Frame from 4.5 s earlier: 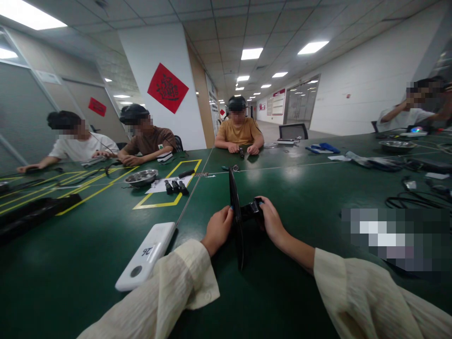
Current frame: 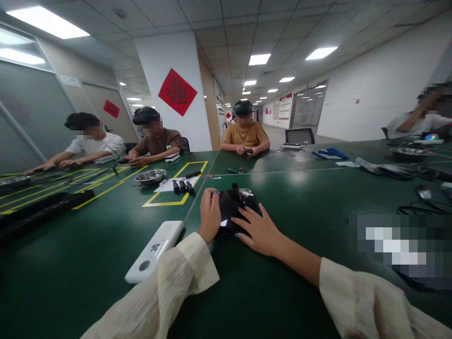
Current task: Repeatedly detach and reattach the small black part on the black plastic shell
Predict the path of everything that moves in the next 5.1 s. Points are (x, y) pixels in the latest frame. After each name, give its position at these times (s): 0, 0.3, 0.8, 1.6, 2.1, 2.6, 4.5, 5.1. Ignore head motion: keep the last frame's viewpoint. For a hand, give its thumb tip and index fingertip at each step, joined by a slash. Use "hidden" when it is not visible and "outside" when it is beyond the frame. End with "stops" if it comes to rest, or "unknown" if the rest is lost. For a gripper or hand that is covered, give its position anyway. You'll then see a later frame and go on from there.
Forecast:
black plastic shell: (233, 211) (234, 211) (238, 210) (243, 209) (252, 209) (276, 204) (357, 196) (358, 196)
small black plastic part: (236, 191) (236, 191) (236, 191) (236, 191) (247, 192) (273, 188) (357, 181) (359, 182)
left hand: (215, 194)/(219, 196) (217, 195)/(221, 199) (221, 198)/(224, 202) (222, 199)/(223, 203) (232, 207)/(234, 212) (229, 209)/(226, 200) (229, 220)/(237, 215) (231, 222)/(239, 218)
right hand: (237, 236)/(232, 220) (239, 233)/(237, 216) (246, 231)/(241, 216) (237, 236)/(230, 220) (227, 235)/(223, 220) (253, 218)/(251, 213) (327, 195)/(336, 194) unknown

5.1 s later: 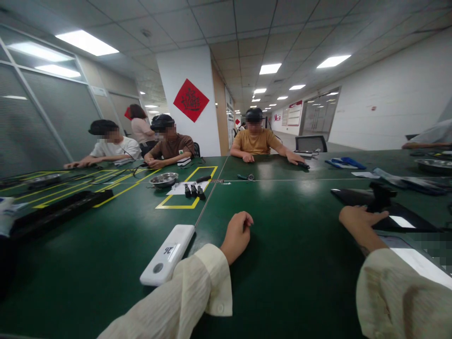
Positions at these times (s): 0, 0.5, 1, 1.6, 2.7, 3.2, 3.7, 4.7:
small black plastic part: (383, 194) (385, 195) (384, 188) (385, 190) (296, 181) (219, 234) stops
left hand: (243, 229)/(251, 226) (245, 229)/(253, 227) (245, 229)/(256, 227) (249, 235)/(260, 238) (264, 237)/(267, 236) (272, 252)/(281, 250) (271, 252)/(281, 252) (265, 252)/(275, 257)

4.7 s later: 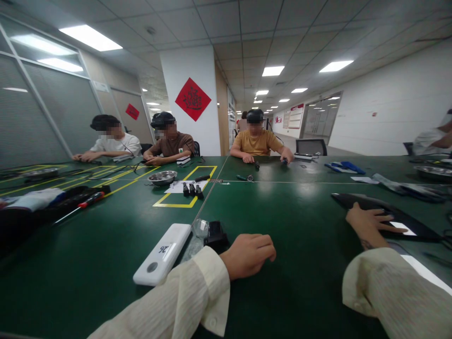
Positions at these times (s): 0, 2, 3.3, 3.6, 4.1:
black plastic shell: (381, 217) hidden (254, 221) stops
left hand: (261, 255)/(272, 260) (265, 261)/(272, 264) (270, 261)/(276, 264) (267, 259)/(274, 263) (268, 257)/(278, 259)

